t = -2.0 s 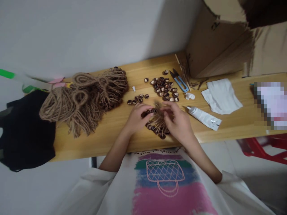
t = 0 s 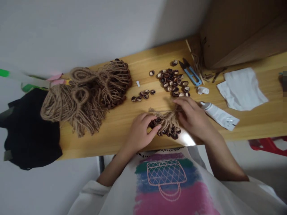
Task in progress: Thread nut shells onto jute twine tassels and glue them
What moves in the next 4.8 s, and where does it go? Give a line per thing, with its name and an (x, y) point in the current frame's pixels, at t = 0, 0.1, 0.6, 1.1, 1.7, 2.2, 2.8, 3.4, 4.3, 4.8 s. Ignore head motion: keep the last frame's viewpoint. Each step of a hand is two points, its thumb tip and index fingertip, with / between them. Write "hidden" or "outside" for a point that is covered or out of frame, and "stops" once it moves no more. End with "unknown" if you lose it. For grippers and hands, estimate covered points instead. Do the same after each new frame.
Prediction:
jute tassel with nut shells: (167, 124) (168, 123) (166, 123) (160, 124) (158, 124) (158, 124) (159, 124) (162, 124) (158, 124) (159, 124)
left hand: (159, 125)/(158, 119) (157, 123)/(157, 120) (152, 116)/(157, 115) (155, 111)/(156, 113) (155, 111)/(156, 111) (157, 113)/(158, 111) (157, 111)/(159, 113) (158, 112)/(160, 112) (153, 107)/(157, 107) (150, 111)/(158, 112)
right hand: (182, 112)/(171, 101) (180, 111)/(169, 100) (180, 114)/(176, 104) (164, 116)/(158, 106) (164, 116)/(159, 103) (164, 116)/(160, 104) (164, 118)/(159, 107) (170, 118)/(166, 107) (162, 117)/(156, 107) (163, 115)/(158, 105)

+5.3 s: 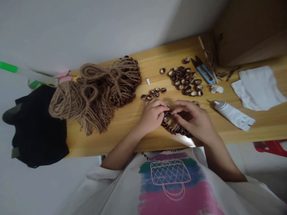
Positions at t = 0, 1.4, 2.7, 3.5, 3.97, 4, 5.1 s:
jute tassel with nut shells: (173, 123) (175, 125) (177, 125) (177, 125) (176, 123) (176, 123) (179, 122)
left hand: (161, 110)/(170, 111) (161, 110)/(171, 112) (165, 115)/(173, 110) (173, 113)/(173, 115) (170, 111)/(170, 113) (167, 109)/(167, 110) (142, 101)/(142, 96)
right hand: (176, 114)/(173, 104) (176, 115)/(174, 104) (177, 114)/(174, 104) (177, 114)/(174, 103) (179, 114)/(175, 103) (179, 114)/(175, 103) (181, 114)/(178, 104)

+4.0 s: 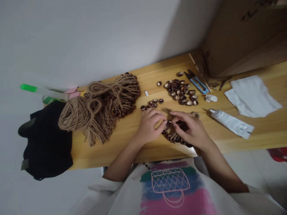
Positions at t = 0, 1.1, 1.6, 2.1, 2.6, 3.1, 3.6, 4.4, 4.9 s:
brown nut shell: (143, 107) (142, 109) (161, 116) (166, 119) (145, 114) (143, 112) stops
brown nut shell: (155, 105) (155, 105) (155, 105) (155, 105) (155, 105) (155, 105) (154, 105) (168, 113) (170, 117)
left hand: (165, 119)/(164, 120) (142, 111)/(141, 107) (162, 118)/(162, 115) (167, 121)/(168, 117) (147, 116)/(146, 112) (141, 114)/(143, 110) (154, 110)/(153, 103) (167, 116)/(170, 111) (169, 120)/(174, 116)

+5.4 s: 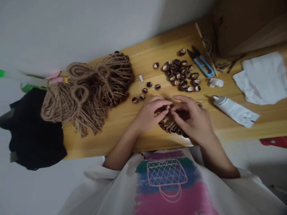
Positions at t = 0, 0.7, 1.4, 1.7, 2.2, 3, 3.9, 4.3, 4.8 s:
right hand: (174, 112)/(174, 98) (175, 112)/(172, 96) (174, 111)/(172, 92) (174, 111)/(171, 92) (174, 110)/(173, 91) (174, 111)/(174, 89) (174, 113)/(174, 92) (175, 112)/(175, 90) (177, 112)/(176, 90)

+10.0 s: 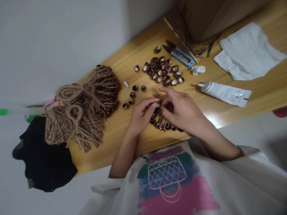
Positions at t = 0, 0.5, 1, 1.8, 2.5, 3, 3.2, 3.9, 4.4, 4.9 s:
jute tassel with nut shells: (162, 120) (163, 119) (164, 117) (164, 118) (167, 116) stops
left hand: (157, 103)/(161, 101) (157, 104)/(161, 101) (151, 107)/(156, 109) (152, 104)/(157, 101) (151, 105)/(158, 100) (154, 106)/(158, 102) (156, 107)/(159, 102) (162, 109)/(161, 107) (162, 108)/(162, 105) (158, 107)/(160, 107)
right hand: (164, 108)/(158, 90) (167, 106)/(160, 91) (168, 102)/(162, 91) (162, 100)/(158, 86) (165, 98)/(159, 87) (162, 97)/(159, 85) (162, 104)/(158, 87) (162, 106)/(159, 85) stops

